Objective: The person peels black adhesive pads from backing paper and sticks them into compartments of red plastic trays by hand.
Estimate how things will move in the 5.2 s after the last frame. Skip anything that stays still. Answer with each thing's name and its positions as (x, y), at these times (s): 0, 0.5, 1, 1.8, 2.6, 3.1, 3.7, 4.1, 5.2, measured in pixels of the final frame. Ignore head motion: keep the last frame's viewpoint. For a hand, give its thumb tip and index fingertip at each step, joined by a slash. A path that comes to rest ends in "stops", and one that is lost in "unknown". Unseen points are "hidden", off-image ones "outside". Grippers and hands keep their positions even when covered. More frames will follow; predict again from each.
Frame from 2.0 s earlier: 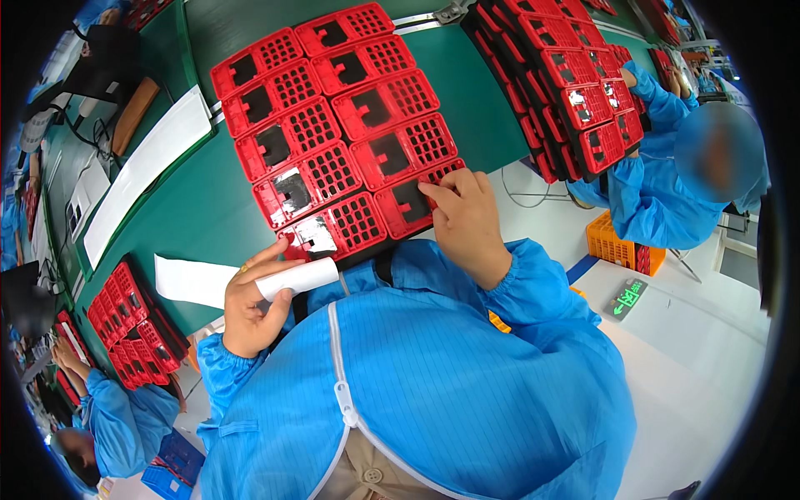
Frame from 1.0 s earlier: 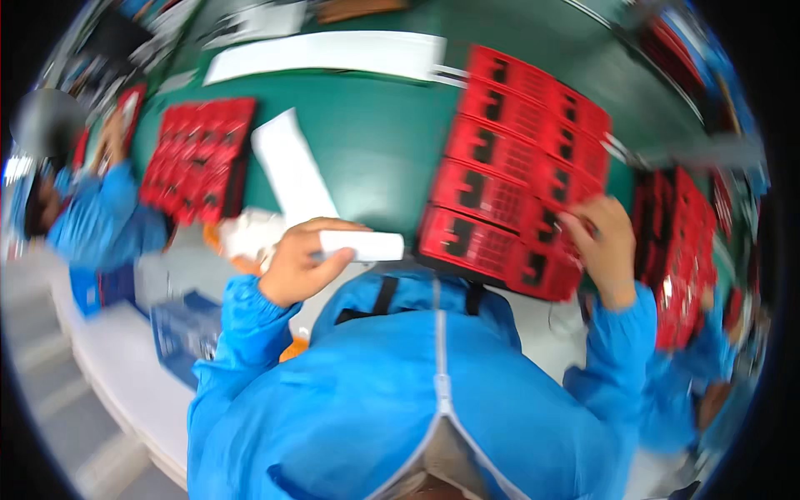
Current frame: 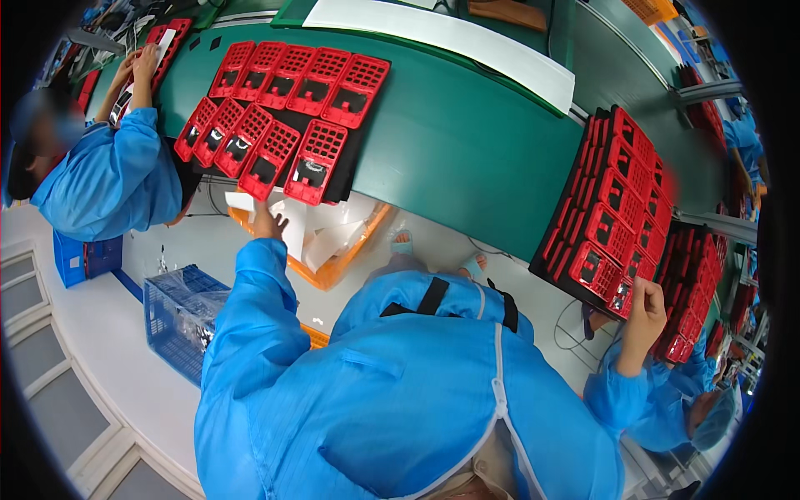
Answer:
black tray of red plastic housings: (634, 210) (634, 210) (617, 215) (700, 312) (704, 301) stops
backing strip with black adhesive pads: (450, 35) (450, 35) (450, 35) (450, 35) (450, 35) (453, 40) (541, 21) (602, 234) (580, 246)
left hand: (259, 195)/(263, 201) (469, 238)/(470, 242) (581, 180)/(572, 168) (704, 293)/(694, 270) (628, 144)/(633, 126) (520, 94)/(530, 79) (576, 33)/(564, 27) (639, 249)/(634, 224) (614, 257)/(610, 244)
right hand: (638, 281)/(636, 283) (656, 282)/(658, 272) (643, 236)/(644, 230) (721, 316)/(717, 308) (734, 343)/(734, 333) (672, 294)/(675, 286) (651, 264)/(658, 249) (656, 255)/(661, 230) (639, 269)/(633, 273)

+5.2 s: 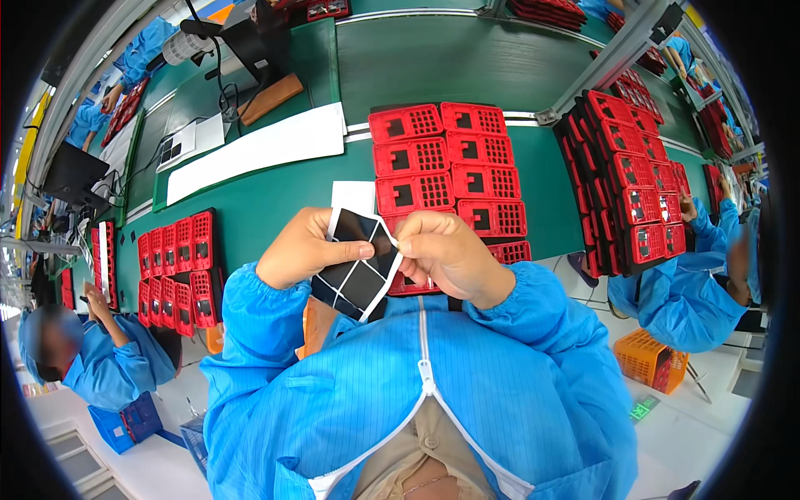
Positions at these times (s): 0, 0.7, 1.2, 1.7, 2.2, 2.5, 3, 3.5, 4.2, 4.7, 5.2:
backing strip with black adhesive pads: (358, 260) (362, 274) (365, 271) (367, 268) (347, 284) (332, 295) (361, 255) (352, 253) (364, 242) (363, 222) (365, 195)
left hand: (371, 251)/(372, 241) (372, 278)/(372, 260) (372, 257)/(374, 248) (368, 264)/(372, 254) (384, 251)/(385, 237) (370, 259)/(373, 248) (361, 259)/(361, 249) (360, 246)/(360, 232) (358, 228)/(350, 233) (351, 216)/(358, 209) (349, 165)/(364, 178)
right hand: (399, 243)/(399, 251) (394, 247)/(385, 251) (390, 251)/(391, 254) (389, 245)/(385, 249) (414, 225)/(413, 227) (399, 230)/(394, 234) (381, 236)/(381, 243) (386, 243)/(369, 227) (380, 232)/(379, 218) (387, 202)/(380, 198) (397, 158)/(397, 157)

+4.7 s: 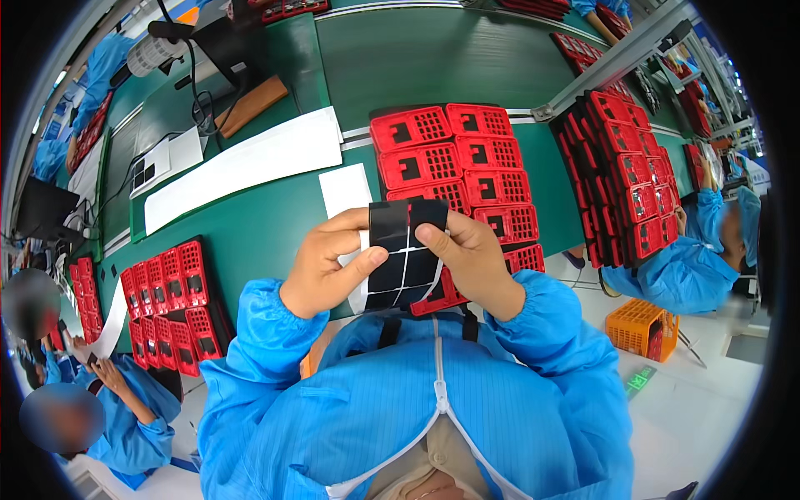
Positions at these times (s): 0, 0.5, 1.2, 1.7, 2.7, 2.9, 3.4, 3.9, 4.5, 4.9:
backing strip with black adhesive pads: (402, 256) (396, 226) (384, 217) (387, 207) (388, 211) (388, 212) (387, 210) (385, 203) stops
left hand: (385, 249)/(388, 238) (370, 186)/(385, 199) (364, 162)/(379, 169) (371, 159)/(387, 166) (372, 162)/(386, 169) (372, 163)/(386, 170) (370, 160)/(383, 169) (340, 142)/(374, 155) (367, 153)/(381, 156) (369, 153)/(382, 157)
right hand: (420, 228)/(408, 222) (424, 177)/(421, 173) (424, 124)/(428, 119) (412, 129)/(415, 123) (412, 126)/(414, 129) (416, 129)/(418, 134) (426, 137)/(414, 129) (387, 156)/(389, 145) (488, 119)/(493, 113) (479, 122)/(483, 114)

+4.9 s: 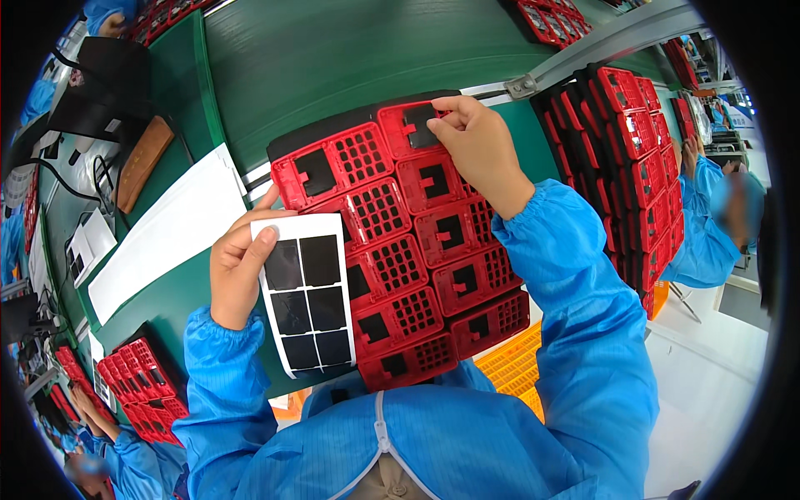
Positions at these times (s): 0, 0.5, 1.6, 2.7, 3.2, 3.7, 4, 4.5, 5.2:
backing strip with black adhesive pads: (306, 290) (308, 288) (306, 290) (291, 307) (281, 354) (288, 353) (281, 364) (268, 378) (258, 387)
left hand: (272, 227)/(293, 220) (273, 226)/(294, 219) (274, 228)/(295, 221) (246, 247)/(271, 253) (257, 351)/(262, 324) (248, 345)/(269, 313) (250, 364)/(258, 323) (251, 379)/(256, 352) (277, 407)/(271, 370)
right hand: (433, 122)/(439, 106) (431, 122)/(434, 106) (446, 122)/(437, 116) (434, 154)/(419, 136) (307, 346)/(296, 305) (298, 321)/(293, 309) (288, 334)/(283, 320) (297, 333)/(289, 355) (285, 381)/(283, 385)

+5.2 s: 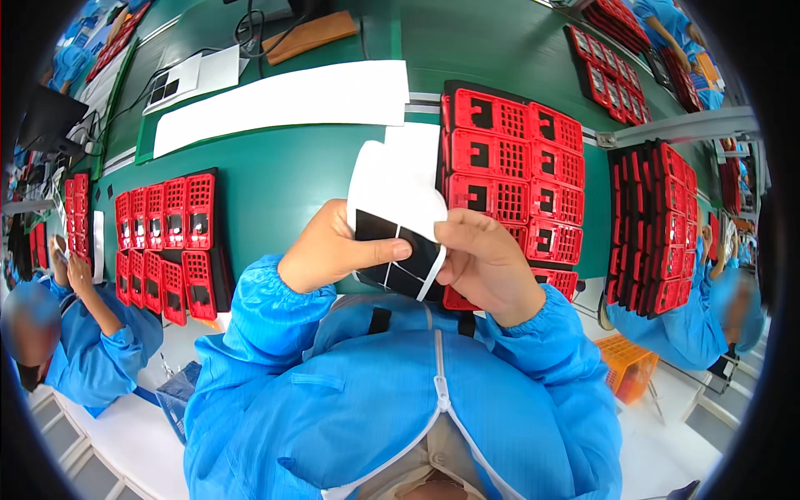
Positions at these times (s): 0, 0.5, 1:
right hand: (442, 220)/(429, 229) (445, 235)/(439, 225) (430, 240)/(421, 226)

